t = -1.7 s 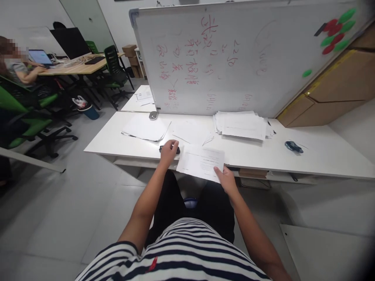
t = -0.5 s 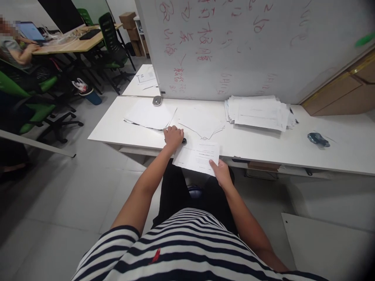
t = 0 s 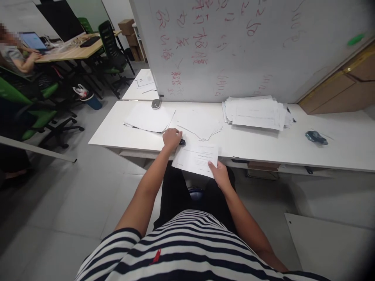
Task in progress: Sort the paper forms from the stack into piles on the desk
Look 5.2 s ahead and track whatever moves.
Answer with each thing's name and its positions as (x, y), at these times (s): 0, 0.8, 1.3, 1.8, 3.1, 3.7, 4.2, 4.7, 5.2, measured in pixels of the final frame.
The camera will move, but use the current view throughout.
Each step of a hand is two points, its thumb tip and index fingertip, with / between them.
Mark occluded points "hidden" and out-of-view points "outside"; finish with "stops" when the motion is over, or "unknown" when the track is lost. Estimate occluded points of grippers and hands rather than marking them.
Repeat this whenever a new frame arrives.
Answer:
black stapler: (177, 142) (176, 143) (178, 143) (177, 144) (178, 142) (177, 140) (173, 135) stops
printed paper form set: (196, 158) (231, 154) (255, 112) stops
printed paper form set: (200, 124) (200, 124) (200, 124) (200, 124) (200, 124) (209, 120) (210, 121) (202, 125) (203, 123)
left hand: (181, 132)/(180, 134) (181, 129)/(178, 132) (184, 133)/(180, 131) (178, 129)/(178, 131) (181, 132)/(175, 128) (185, 134)/(186, 123) (194, 130)/(197, 125) (198, 128)/(197, 126) (197, 121)/(199, 108)
right hand: (209, 162)/(208, 159) (251, 162)/(248, 159) (268, 107)/(279, 102) (201, 137)/(203, 130) (199, 137)/(203, 131) (207, 132)/(206, 131) (211, 132)/(210, 124) (205, 133)/(205, 128) (208, 134)/(204, 130)

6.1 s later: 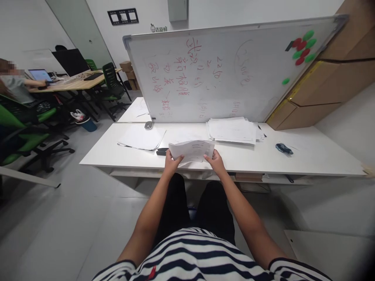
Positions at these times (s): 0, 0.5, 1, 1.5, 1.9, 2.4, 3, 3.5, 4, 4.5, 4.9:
black stapler: (164, 151) (164, 151) (164, 151) (169, 152) (168, 157) stops
printed paper form set: (192, 151) (187, 154) (188, 156) (204, 169) (198, 176) (191, 171) (186, 169) (187, 170) (205, 169) (230, 130) (232, 130)
left hand: (182, 155)/(175, 149) (179, 161)/(169, 152) (175, 159)/(171, 154) (173, 149)/(172, 145) (169, 157)/(167, 151) (175, 150)/(173, 156) (176, 152)/(173, 152) (175, 150)/(173, 150) (172, 146)/(171, 151) (170, 147)/(170, 152) (172, 147)/(170, 154)
right hand: (204, 155)/(205, 149) (200, 156)/(199, 153) (201, 160)/(202, 156) (217, 178)/(216, 174) (214, 184)/(213, 180) (204, 174)/(203, 171) (198, 173)/(197, 169) (199, 175)/(198, 171) (223, 175)/(220, 175) (250, 135)/(249, 135) (208, 142)/(210, 135)

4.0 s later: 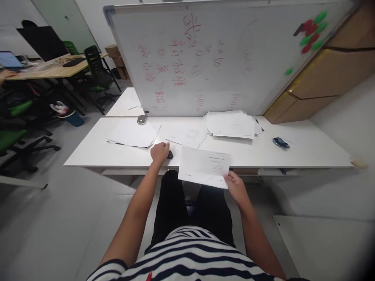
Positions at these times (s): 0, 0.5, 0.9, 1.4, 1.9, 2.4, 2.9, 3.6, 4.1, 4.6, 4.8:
printed paper form set: (204, 167) (229, 125) stops
printed paper form set: (187, 136) (187, 136) (187, 136) (186, 136) (186, 137) (186, 139) (189, 136) (189, 136) (189, 134) (195, 132) (202, 136)
right hand: (223, 174)/(220, 173) (250, 130)/(249, 130) (207, 138)/(208, 130) (196, 149)/(193, 146) (197, 146)/(195, 146) (198, 146)/(197, 141) (195, 145)/(196, 140) (194, 146)/(196, 141) (195, 145)/(196, 141) (202, 144)/(201, 143) (212, 155)/(211, 151)

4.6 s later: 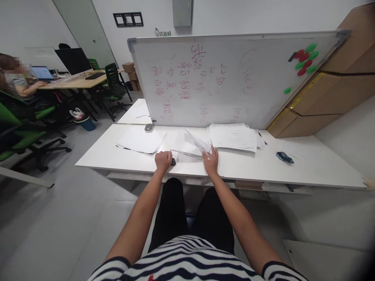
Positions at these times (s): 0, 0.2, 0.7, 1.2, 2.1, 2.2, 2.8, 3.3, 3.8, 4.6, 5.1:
printed paper form set: (198, 142) (204, 145) (211, 172) (204, 174) (202, 181) (203, 178) (193, 151) (193, 162) (196, 165) (190, 178) (188, 178)
left hand: (170, 153)/(170, 159) (175, 153)/(172, 150) (194, 169)/(193, 164) (186, 175)/(184, 162) (187, 180)/(188, 171) (187, 178)/(187, 168) (178, 160)/(177, 156) (180, 162)/(177, 155) (184, 165)/(181, 159) unknown
right hand: (204, 154)/(203, 153) (213, 165)/(213, 161) (241, 174)/(230, 169) (218, 181)/(218, 180) (220, 182)/(219, 179) (218, 180)/(217, 178) (213, 154)/(215, 149) (207, 165)/(210, 159) (208, 169)/(207, 168) (204, 181)/(203, 178) (202, 182)/(201, 179)

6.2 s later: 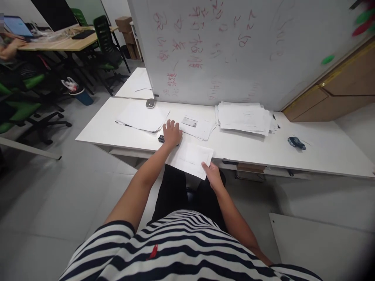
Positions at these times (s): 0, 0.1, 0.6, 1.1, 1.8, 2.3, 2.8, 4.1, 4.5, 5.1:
printed paper form set: (190, 158) (190, 159) (191, 157) (222, 153) (243, 118) stops
paper form set with gray picture: (196, 126) (196, 126) (196, 126) (196, 126) (196, 126) (194, 125) (192, 130) (201, 146) (213, 155) (225, 143)
left hand: (182, 130)/(179, 128) (181, 130)/(178, 126) (170, 137)/(171, 141) (170, 136)/(170, 140) (169, 137)/(168, 139) (169, 136)/(169, 139) (168, 136)/(169, 139) (186, 140)/(187, 139) (198, 149)/(195, 154) (193, 141)/(195, 140)
right hand: (202, 163)/(201, 160) (202, 163)/(201, 160) (206, 161)/(204, 160) (233, 159)/(233, 157) (232, 122)/(247, 112) (196, 134)/(200, 129) (195, 137)/(197, 131) (210, 155)/(207, 149) (218, 166)/(215, 159) (237, 148)/(235, 143)

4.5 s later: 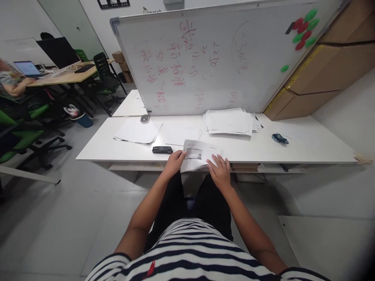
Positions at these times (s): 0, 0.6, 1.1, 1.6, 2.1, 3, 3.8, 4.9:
paper form set with gray picture: (200, 156) (205, 142) (193, 145) (192, 147) (192, 160) (180, 159) (187, 162) (224, 120)
left hand: (187, 152)/(186, 158) (180, 145)/(182, 145) (176, 150)/(178, 150) (176, 146)/(177, 148) (165, 145)/(163, 151) (165, 144)/(163, 151) (164, 144)/(164, 149) (162, 144)/(163, 149)
right hand: (210, 167)/(206, 161) (221, 147)/(220, 144) (210, 154)/(208, 151) (211, 157)/(209, 158) (208, 165)/(206, 165) (197, 164)/(195, 164) (205, 164)/(203, 163) (223, 134)/(220, 123)

